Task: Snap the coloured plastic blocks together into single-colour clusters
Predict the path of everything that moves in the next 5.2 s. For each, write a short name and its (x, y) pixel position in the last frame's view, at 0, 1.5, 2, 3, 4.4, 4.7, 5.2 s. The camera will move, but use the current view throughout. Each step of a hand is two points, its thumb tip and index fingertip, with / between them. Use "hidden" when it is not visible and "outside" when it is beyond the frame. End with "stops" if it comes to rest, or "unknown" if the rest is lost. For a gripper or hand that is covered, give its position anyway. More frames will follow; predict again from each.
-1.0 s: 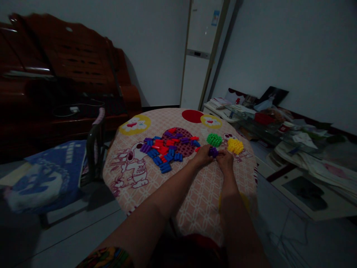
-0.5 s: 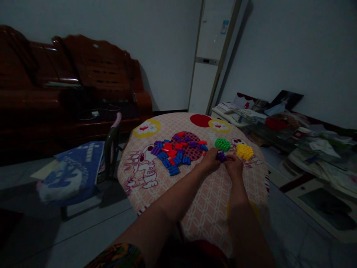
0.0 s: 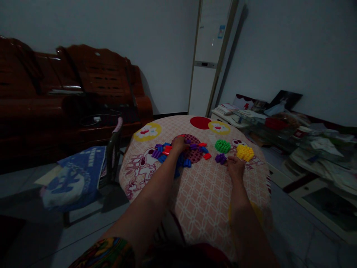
purple plastic block: (192, 147) (192, 147) (198, 150) (215, 153) hidden hidden hidden
purple plastic block: hidden (187, 141) (187, 141) (187, 141) hidden (197, 144) (210, 159)
left hand: (188, 144)/(186, 142) (215, 164)/(217, 158) (195, 147)/(196, 147) (213, 149)/(216, 147) unknown

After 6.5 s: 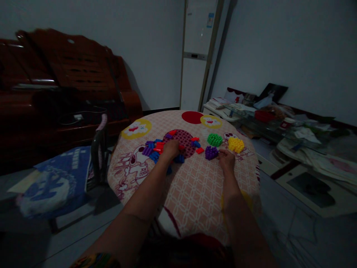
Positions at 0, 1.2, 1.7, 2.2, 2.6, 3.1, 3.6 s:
left hand: (180, 150)/(177, 147) (216, 157)/(217, 157) (210, 151)/(213, 150) (195, 147)/(197, 144) (192, 146)/(194, 143) (208, 145)/(208, 144) (222, 157)/(217, 154)

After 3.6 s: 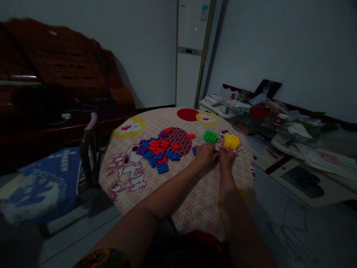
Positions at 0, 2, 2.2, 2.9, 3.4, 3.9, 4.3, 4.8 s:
purple plastic block: (163, 134) hidden (188, 133) (195, 143) (200, 150) (200, 149) hidden hidden

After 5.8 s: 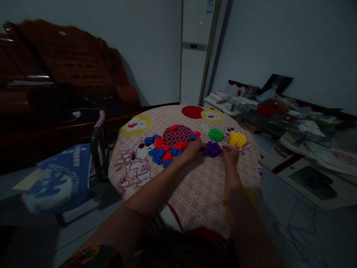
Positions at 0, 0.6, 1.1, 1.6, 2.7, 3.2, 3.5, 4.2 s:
purple plastic block: (149, 140) (149, 140) (149, 140) hidden (213, 149) hidden hidden hidden
left hand: (201, 153)/(206, 151) (206, 157)/(205, 148) (202, 153)/(203, 146) (153, 137)/(153, 137) (209, 154)/(214, 149) (222, 155)/(222, 155) (222, 155)/(223, 154) (186, 139)/(189, 134)

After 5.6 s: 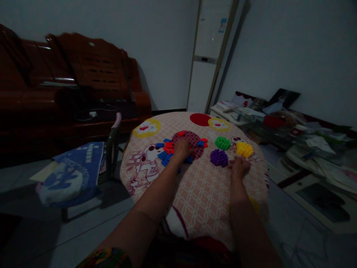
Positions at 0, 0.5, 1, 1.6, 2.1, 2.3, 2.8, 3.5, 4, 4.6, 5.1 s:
red plastic block: (168, 146) (170, 143) (180, 139) (214, 151) (247, 159) (249, 161) (250, 158) (249, 162) stops
red plastic block: hidden hidden hidden (184, 149) (185, 149) (185, 148) (186, 148) (202, 149) (208, 150) (246, 167) (246, 167)
left hand: (192, 150)/(190, 144) (170, 141)/(171, 138) (180, 140)/(181, 139) (213, 154)/(212, 151) (198, 148)/(200, 146) (188, 147)/(186, 145) (186, 151)/(186, 149) (203, 146)/(205, 142) (209, 144)/(212, 147) (210, 147)/(209, 147) (208, 148)/(208, 147)
right hand: (237, 158)/(233, 157) (236, 158)/(233, 158) (237, 158)/(233, 157) (220, 152)/(218, 152) (252, 162)/(251, 161) (253, 164)/(252, 163) (248, 159)/(250, 155) (215, 154)/(216, 149) (210, 155)/(207, 148) (254, 167)/(252, 164) (247, 170)/(250, 172)

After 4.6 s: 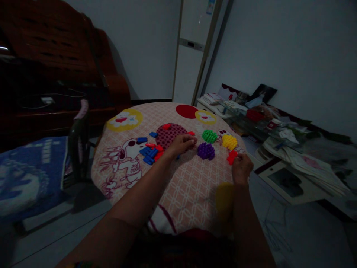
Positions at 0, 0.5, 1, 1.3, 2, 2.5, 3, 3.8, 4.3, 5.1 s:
red plastic block: (166, 127) (166, 127) (166, 127) (166, 127) (168, 127) (199, 143) (210, 162) (240, 160) (236, 159) (233, 160)
left hand: (197, 142)/(196, 141) (195, 142)/(195, 142) (194, 141)/(193, 141) (189, 142)/(191, 142) (170, 129)/(170, 124) (198, 146)/(201, 141) (210, 165)/(213, 163) (209, 165)/(215, 161) (208, 165)/(214, 163) (198, 144)/(202, 141)
right hand: (238, 159)/(236, 156) (231, 162)/(233, 164) (233, 159)/(234, 160) (232, 159)/(234, 160) (236, 161)/(234, 163) (232, 157)/(229, 161) (215, 161)/(214, 166) (239, 160)/(239, 163) (232, 163)/(235, 160) (237, 159)/(237, 160)

